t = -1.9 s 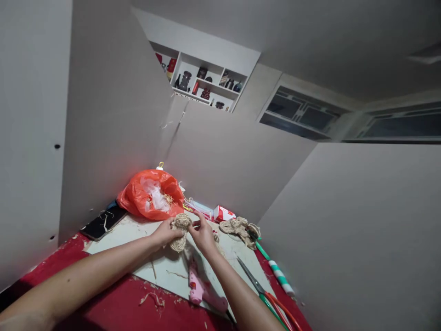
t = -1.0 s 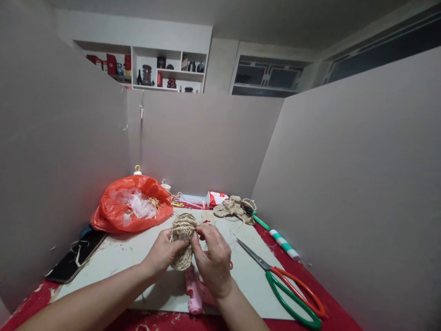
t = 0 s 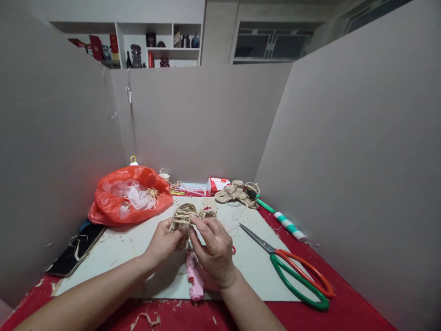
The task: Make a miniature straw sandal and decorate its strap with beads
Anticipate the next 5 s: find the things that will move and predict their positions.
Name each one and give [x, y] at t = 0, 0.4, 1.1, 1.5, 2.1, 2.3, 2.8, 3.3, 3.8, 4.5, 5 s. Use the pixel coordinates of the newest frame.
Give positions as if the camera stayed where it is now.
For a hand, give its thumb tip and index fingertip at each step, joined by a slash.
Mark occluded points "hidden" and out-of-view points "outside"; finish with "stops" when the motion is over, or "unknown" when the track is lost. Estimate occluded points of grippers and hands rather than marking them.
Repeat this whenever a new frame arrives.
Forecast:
miniature woven straw sandal: [184, 224] [182, 228] [178, 232] [177, 234] [186, 232] [183, 232] [185, 233] [185, 229] stops
left hand: [192, 225]/[189, 227] [189, 229]/[187, 228] [183, 230]/[185, 231] [183, 233]/[185, 234] [186, 238]/[183, 242] [188, 238]/[183, 245] [186, 241]/[183, 249] [186, 241]/[183, 246] [186, 232]/[181, 235] [188, 236]/[183, 242] [189, 242]/[188, 244]
right hand: [195, 229]/[190, 217] [193, 231]/[186, 226] [197, 233]/[197, 217] [204, 216]/[200, 217] [197, 220]/[199, 237] [193, 224]/[194, 240] [194, 224]/[194, 242] [195, 222]/[194, 237] [195, 221]/[194, 234] [193, 223]/[193, 241] [195, 221]/[196, 236]

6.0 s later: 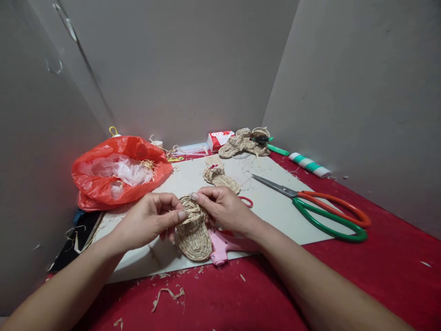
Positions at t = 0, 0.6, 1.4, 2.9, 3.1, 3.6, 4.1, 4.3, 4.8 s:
miniature woven straw sandal: [193, 229] [192, 223] [182, 198] [173, 193] [173, 190] [187, 177] [194, 171] [195, 170] [171, 175]
left hand: [190, 214]/[183, 220] [189, 209]/[182, 216] [184, 201]/[182, 203] [171, 198]/[166, 198] [167, 195]/[164, 177] unknown
right hand: [192, 196]/[207, 212] [194, 187]/[204, 206] [190, 195]/[196, 178] [182, 207]/[188, 220] [180, 204]/[187, 217] [189, 195]/[195, 204] [194, 189]/[199, 198] [194, 189]/[196, 197] [201, 179]/[198, 188]

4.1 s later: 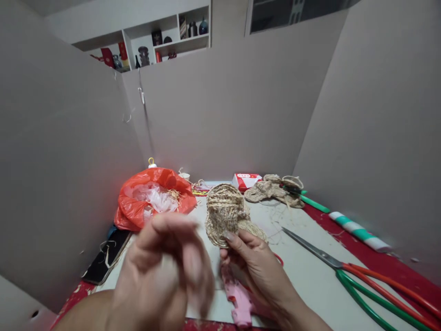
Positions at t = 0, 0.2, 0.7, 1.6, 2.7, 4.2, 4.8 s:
miniature woven straw sandal: [225, 215] [226, 214] [204, 214] [218, 240] [212, 229] [212, 232] [212, 228]
left hand: [182, 231]/[185, 213] [207, 212]/[202, 193] [212, 217]/[217, 214] [222, 230]/[233, 240] [204, 207]/[227, 222] [208, 214]/[219, 219] [205, 208]/[226, 221]
right hand: [224, 233]/[227, 242] [224, 233]/[224, 240] [230, 224]/[226, 231] [238, 234]/[227, 228] [245, 231]/[241, 228] [229, 234]/[225, 237] [241, 233]/[236, 229]

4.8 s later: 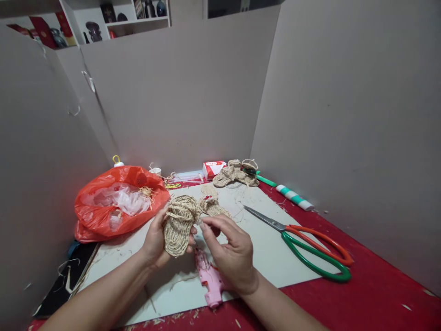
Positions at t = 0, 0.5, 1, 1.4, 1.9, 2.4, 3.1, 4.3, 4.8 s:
left hand: [172, 206]/[192, 215] [175, 210]/[194, 219] [175, 209]/[192, 219] [171, 206]/[191, 216] [170, 204]/[191, 215] [170, 203]/[190, 214] [195, 228]/[193, 224] [196, 231]/[197, 224] [193, 231]/[194, 224]
right hand: [205, 225]/[201, 223] [203, 226]/[197, 220] [202, 226]/[196, 225] [204, 229]/[198, 221] [212, 209]/[206, 211] [197, 217]/[197, 225] [201, 226]/[199, 240] [198, 226]/[205, 226] [194, 231]/[204, 235]

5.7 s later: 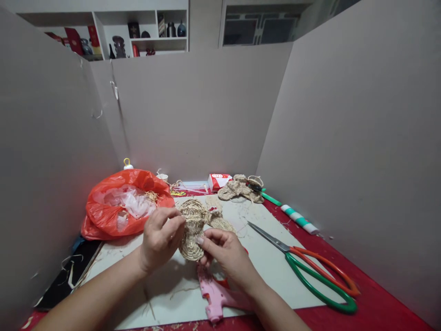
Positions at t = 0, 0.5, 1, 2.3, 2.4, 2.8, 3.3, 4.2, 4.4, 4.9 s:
miniature woven straw sandal: [192, 229] [189, 238] [190, 235] [190, 267] [190, 266] [179, 261] [178, 269] [177, 277] [177, 276] [181, 273]
left hand: [180, 224]/[187, 225] [179, 227]/[185, 229] [185, 221]/[187, 216] [184, 251]/[188, 254] [184, 251]/[187, 252] [178, 247]/[180, 250] [177, 251]/[181, 253] [178, 259]/[178, 246] [178, 259]/[177, 246] [178, 254]/[174, 249]
right hand: [195, 236]/[203, 250] [192, 243]/[199, 253] [193, 242]/[199, 252] [190, 237]/[200, 249] [189, 237]/[197, 247] [181, 237]/[189, 245] [188, 248]/[197, 259] [190, 262]/[193, 263] [187, 260]/[190, 263] [185, 258]/[181, 257]

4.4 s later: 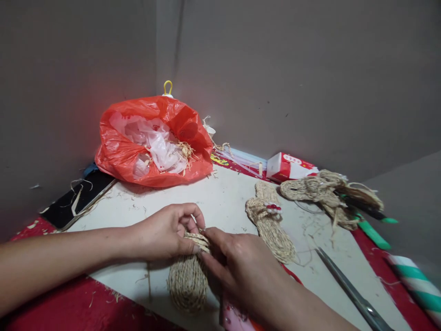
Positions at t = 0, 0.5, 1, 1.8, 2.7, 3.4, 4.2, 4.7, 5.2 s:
miniature woven straw sandal: [189, 270] [196, 271] [193, 235] [192, 200] [194, 202] [185, 229] [205, 213] [245, 217] [233, 190]
left hand: [200, 255]/[202, 234] [203, 251]/[197, 236] [193, 225]/[187, 217] [196, 200]/[189, 213] [204, 215]/[195, 217] [182, 213]/[175, 214] [188, 234]/[191, 243] [250, 202]/[254, 193] [232, 120]/[294, 167]
right hand: [207, 252]/[210, 258] [206, 250]/[200, 243] [217, 246]/[210, 231] [192, 207]/[190, 208] [200, 207]/[196, 211] [314, 190]/[284, 197] [306, 221]/[287, 217] [242, 221]/[228, 232] [236, 195]/[212, 195]

